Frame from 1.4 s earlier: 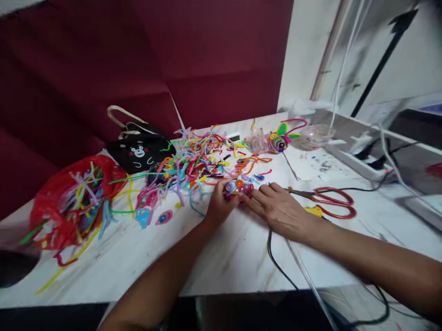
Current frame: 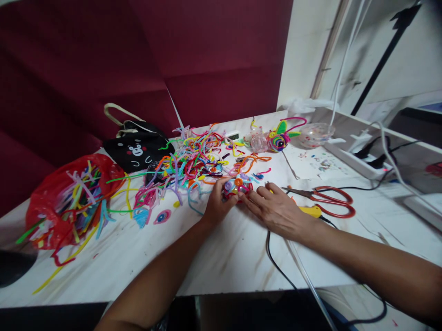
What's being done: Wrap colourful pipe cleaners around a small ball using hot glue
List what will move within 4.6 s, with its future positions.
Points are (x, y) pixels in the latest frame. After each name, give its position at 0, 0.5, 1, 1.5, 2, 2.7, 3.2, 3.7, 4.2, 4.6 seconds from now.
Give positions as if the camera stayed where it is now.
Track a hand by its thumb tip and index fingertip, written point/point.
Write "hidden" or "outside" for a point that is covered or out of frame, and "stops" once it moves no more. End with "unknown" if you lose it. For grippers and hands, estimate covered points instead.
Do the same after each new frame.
ball wrapped in pipe cleaners: (237, 189) (238, 189) (238, 188) (238, 187) (237, 177) (245, 183) (249, 182) (250, 183) stops
left hand: (238, 195)/(231, 179) (240, 198)/(231, 180) (246, 203)/(231, 177) (247, 200)/(234, 176) (245, 192)/(228, 161) (252, 201)/(235, 165) (257, 203)/(238, 161) (259, 201)/(237, 162) (261, 203)/(240, 165) (259, 205)/(239, 169)
right hand: (249, 203)/(242, 199) (270, 198)/(254, 190) (277, 187)/(263, 181) (275, 186)/(262, 182) (279, 179)/(266, 172) (264, 197)/(257, 165) (264, 198)/(260, 165) (264, 203)/(259, 166) (263, 204)/(257, 167) (259, 210)/(254, 172)

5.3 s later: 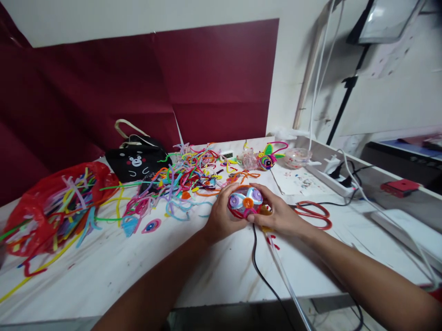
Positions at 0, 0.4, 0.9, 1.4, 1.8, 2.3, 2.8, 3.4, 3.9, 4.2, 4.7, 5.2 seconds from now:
ball wrapped in pipe cleaners: (245, 201) (246, 201) (246, 203) (245, 205) (245, 205) (246, 204) (246, 198) (245, 196) (243, 198) (239, 197) (220, 189) (217, 190)
left hand: (247, 220)/(239, 186) (248, 220)/(238, 185) (240, 201)/(237, 185) (244, 202)/(235, 186) (242, 200)/(237, 187) (239, 197)/(241, 190) (233, 193)/(231, 185) (241, 202)/(235, 184) (246, 208)/(232, 186) (242, 203)/(229, 184) (217, 184)/(218, 179) (211, 183)/(215, 181)
right hand: (243, 216)/(242, 187) (244, 214)/(246, 183) (242, 214)/(247, 186) (242, 216)/(247, 189) (242, 215)/(247, 189) (243, 213)/(247, 188) (246, 209)/(247, 183) (246, 210)/(248, 178) (245, 214)/(246, 179) (245, 216)/(247, 178) (253, 206)/(252, 178) (253, 208)/(244, 200)

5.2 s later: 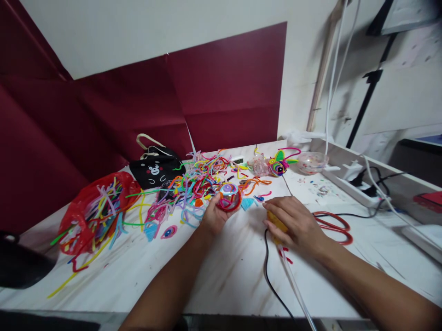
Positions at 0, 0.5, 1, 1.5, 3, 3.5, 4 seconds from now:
yellow hot glue gun: (276, 225) (276, 225) (280, 227) (263, 215) (275, 214) stops
left hand: (222, 191)/(227, 189) (219, 191)/(225, 186) (220, 190)/(224, 188) (218, 191)/(224, 186) (235, 201)/(232, 186) (235, 204)/(230, 189) (238, 210)/(232, 196)
right hand: (264, 220)/(255, 212) (291, 210)/(283, 210) (297, 236)/(288, 231) (277, 223)/(275, 228) (291, 199)/(286, 197) (306, 204)/(298, 207) (294, 225)/(290, 222)

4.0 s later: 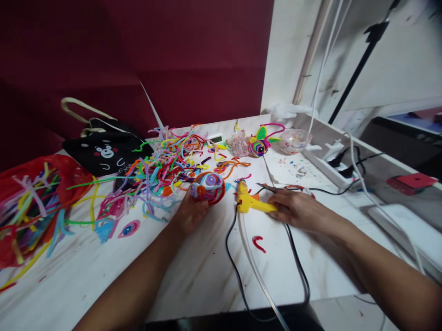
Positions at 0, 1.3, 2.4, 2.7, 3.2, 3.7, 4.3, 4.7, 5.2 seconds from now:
yellow hot glue gun: (251, 201) (276, 180) (280, 182) stops
left hand: (209, 201)/(203, 185) (205, 197)/(200, 183) stops
right hand: (270, 211)/(266, 208) (292, 186)/(284, 184) (290, 164)/(292, 163) (283, 163)/(281, 161) (318, 165)/(300, 167) (310, 169)/(297, 167) (284, 191)/(279, 198) (259, 197)/(261, 206) (303, 154)/(298, 157)

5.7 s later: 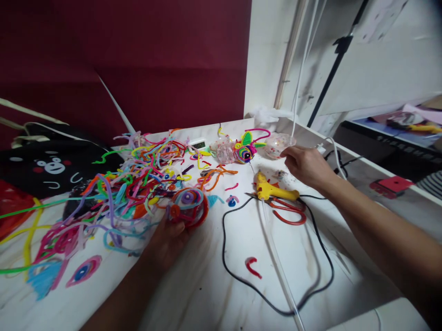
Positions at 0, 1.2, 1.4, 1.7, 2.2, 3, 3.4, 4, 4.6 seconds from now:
ball wrapped in pipe cleaners: (189, 208) (203, 217) (206, 220) (207, 219) (201, 212) (208, 218) (212, 219) (212, 221) (212, 224)
left hand: (184, 220)/(184, 200) (210, 242)/(187, 196) (212, 244)/(195, 199) (215, 246)/(196, 198) (213, 234)/(192, 191) (217, 234)/(201, 198) (219, 239)/(206, 200) (219, 242)/(206, 199) (209, 230)/(204, 201)

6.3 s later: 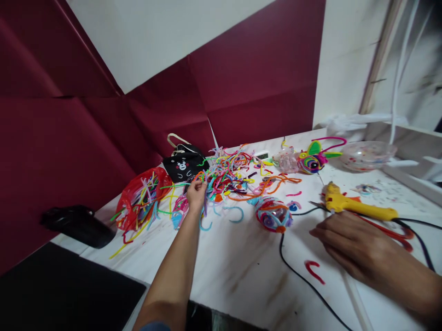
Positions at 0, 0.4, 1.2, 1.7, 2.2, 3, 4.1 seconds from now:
light purple pipe cleaner: (207, 190) (203, 193) (207, 191) (236, 204) (277, 224) (266, 209) (275, 201)
left hand: (204, 180)/(200, 183) (203, 183)/(201, 187) (205, 172)/(203, 178) (246, 195)/(234, 192) (260, 210)/(260, 209) (241, 180)/(236, 190) (229, 185)/(227, 181)
right hand: (327, 237)/(311, 244) (327, 237)/(313, 243) (325, 240)/(313, 252) (281, 228)/(279, 205) (292, 244)/(304, 251) (303, 235)/(310, 230) (318, 224)/(331, 233)

